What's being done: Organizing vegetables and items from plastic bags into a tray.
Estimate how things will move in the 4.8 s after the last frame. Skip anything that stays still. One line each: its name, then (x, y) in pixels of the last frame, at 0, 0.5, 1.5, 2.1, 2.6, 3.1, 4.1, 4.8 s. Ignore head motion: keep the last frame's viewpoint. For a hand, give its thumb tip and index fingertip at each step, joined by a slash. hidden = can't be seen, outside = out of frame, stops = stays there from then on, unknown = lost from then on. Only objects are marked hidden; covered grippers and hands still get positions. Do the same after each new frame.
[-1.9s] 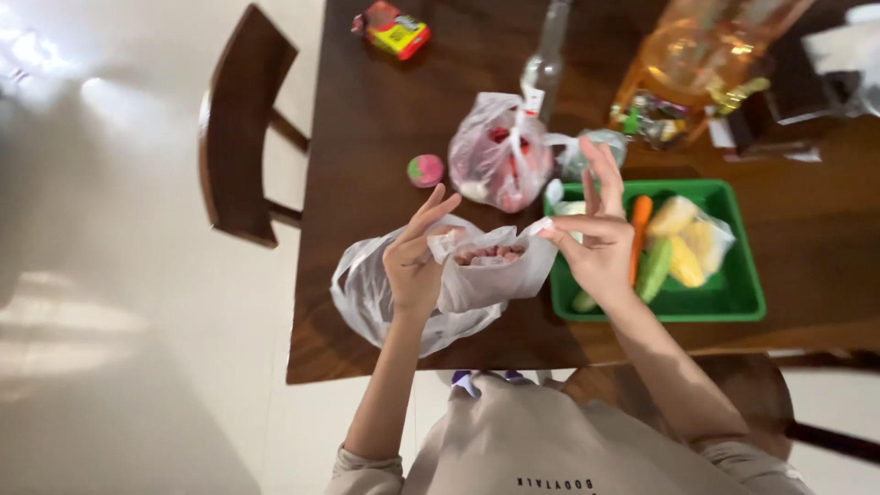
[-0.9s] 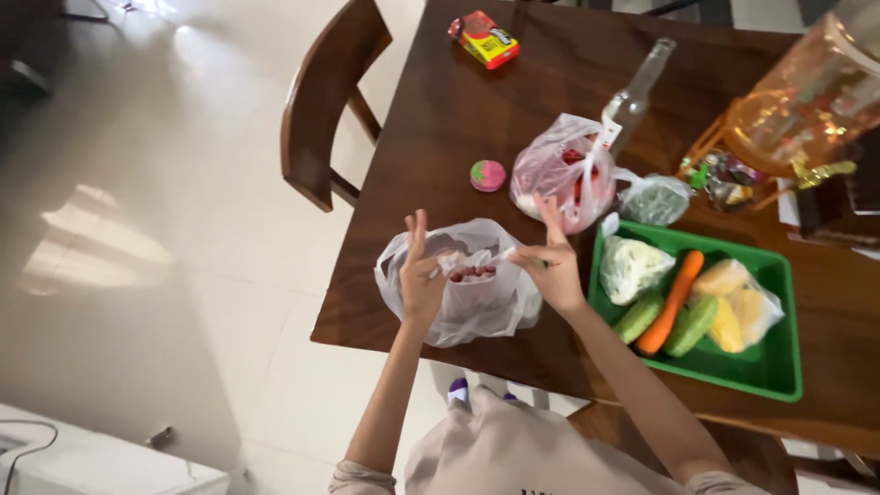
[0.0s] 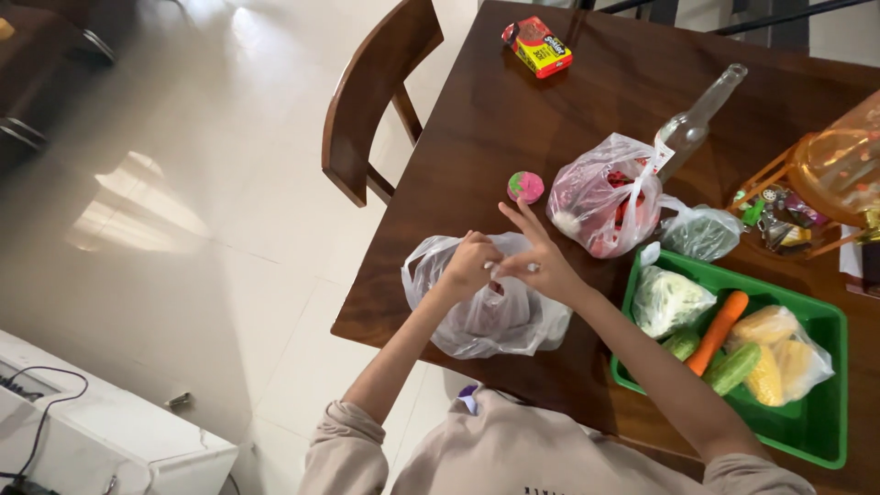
left hand: (495, 271)/(502, 263) (503, 268)/(506, 255) (487, 252)/(476, 264) (489, 258)/(487, 256) (491, 263)/(488, 269) (487, 266)/(491, 262) (487, 295)/(494, 273) (484, 288)/(483, 277)
right hand: (500, 279)/(497, 271) (513, 257)/(504, 251) (507, 260)/(511, 255) (506, 261)/(510, 256) (478, 300)/(484, 294) (481, 286)/(495, 272) (500, 276)/(491, 244) (494, 274)/(502, 270)

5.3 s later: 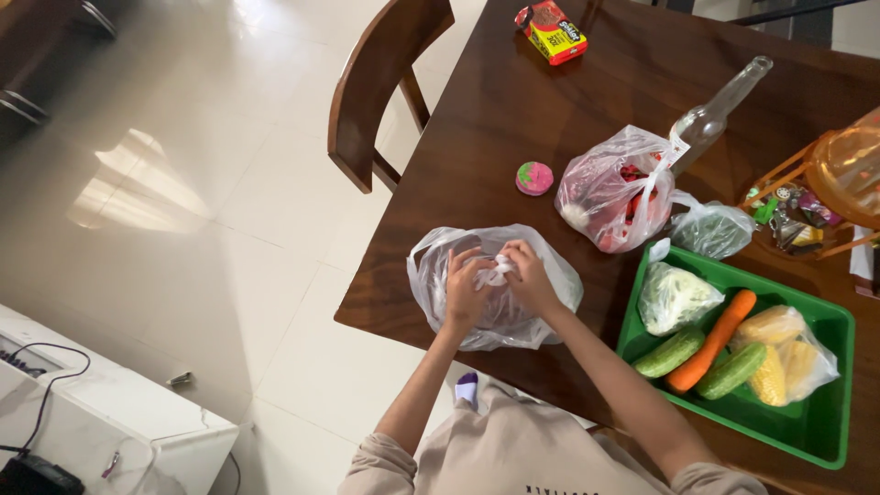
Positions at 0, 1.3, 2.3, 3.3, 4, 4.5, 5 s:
small plastic bag of shallots: (498, 296) (498, 293) (498, 295) (485, 288) (546, 273) (712, 335) (715, 345)
left hand: (494, 284)/(493, 268) (457, 293)/(452, 294) (482, 304)/(472, 267) (465, 302)/(470, 282) (518, 276)/(529, 278) (705, 319)/(699, 291) (714, 335)/(710, 302)
right hand: (502, 268)/(500, 256) (547, 269)/(553, 269) (509, 304)/(531, 266) (507, 292)/(501, 299) (586, 284)/(564, 276) (744, 351)/(727, 340) (744, 359)/(735, 348)

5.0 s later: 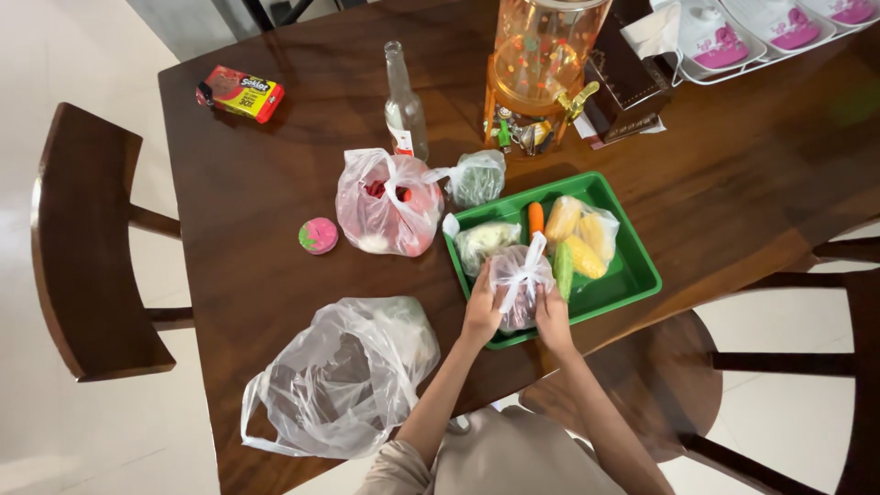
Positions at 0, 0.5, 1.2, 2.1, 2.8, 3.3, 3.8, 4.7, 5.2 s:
small plastic bag of shallots: (520, 286) (505, 324) stops
large white plastic bag: (344, 375) (344, 375) (344, 375) (344, 375) (407, 374) (387, 356) (397, 358) (361, 360) (351, 390)
small bag of pale green vegetables: hidden hidden hidden hidden hidden hidden (411, 363) (376, 375) (347, 415)
left hand: (506, 285)/(491, 259) (454, 305)/(436, 268) (285, 446)/(273, 405) (319, 419)/(318, 388) (367, 387)/(362, 373) (381, 331)/(391, 336) (385, 354)/(394, 340) (362, 381)/(359, 354) (333, 417)/(337, 389)
right hand: (539, 285)/(533, 279) (539, 289)/(549, 254) (387, 351)/(373, 322) (357, 397)/(339, 372) (455, 333)/(452, 338) (414, 337)/(412, 336) (436, 349)/(428, 354) (400, 361)/(397, 371) (363, 393)/(344, 395)

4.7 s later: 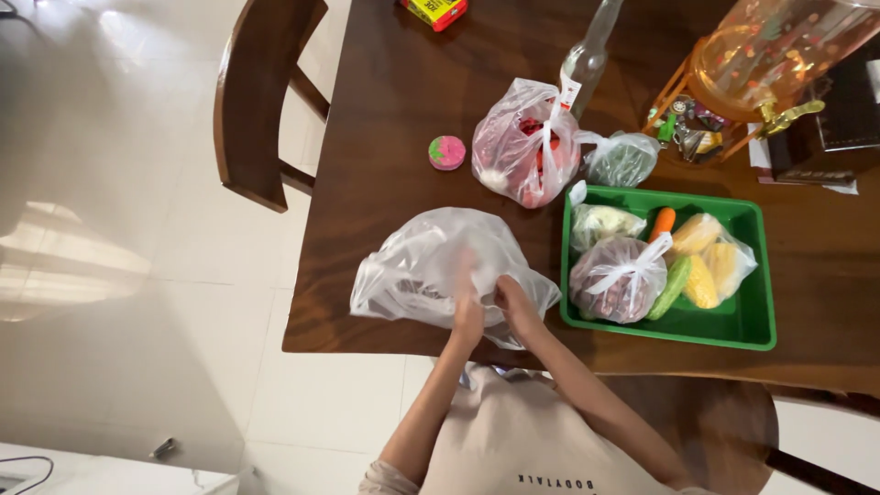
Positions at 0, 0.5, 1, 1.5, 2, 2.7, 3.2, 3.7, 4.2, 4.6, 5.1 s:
large white plastic bag: (447, 272) (427, 296) (410, 312) (416, 280) stops
small bag of pale green vegetables: (484, 279) (452, 302) (439, 301) (488, 241) (690, 228) (735, 185) (694, 195) (734, 174) stops
green plastic tray: (667, 267) (667, 267) (667, 267) (667, 267) (667, 267) (667, 267) (667, 267) (667, 267) (667, 267) (698, 217) (705, 225)
left hand: (472, 278)/(472, 255) (437, 300)/(440, 280) (429, 311)/(421, 286) (488, 266)/(476, 240) (660, 254)/(664, 222) (713, 199)/(710, 177) (679, 217)/(670, 209) (649, 210)/(651, 176) (606, 220)/(601, 189) (558, 223)/(551, 203) (560, 209)/(561, 191)
right hand: (505, 277)/(496, 286) (474, 287)/(452, 284) (461, 306)/(449, 296) (498, 269)/(478, 257) (664, 285)/(670, 253) (725, 216)/(718, 196) (727, 234)/(706, 214) (775, 252)/(773, 218) (790, 257)/(784, 224) (760, 235)/(755, 212) (769, 284)/(757, 263)

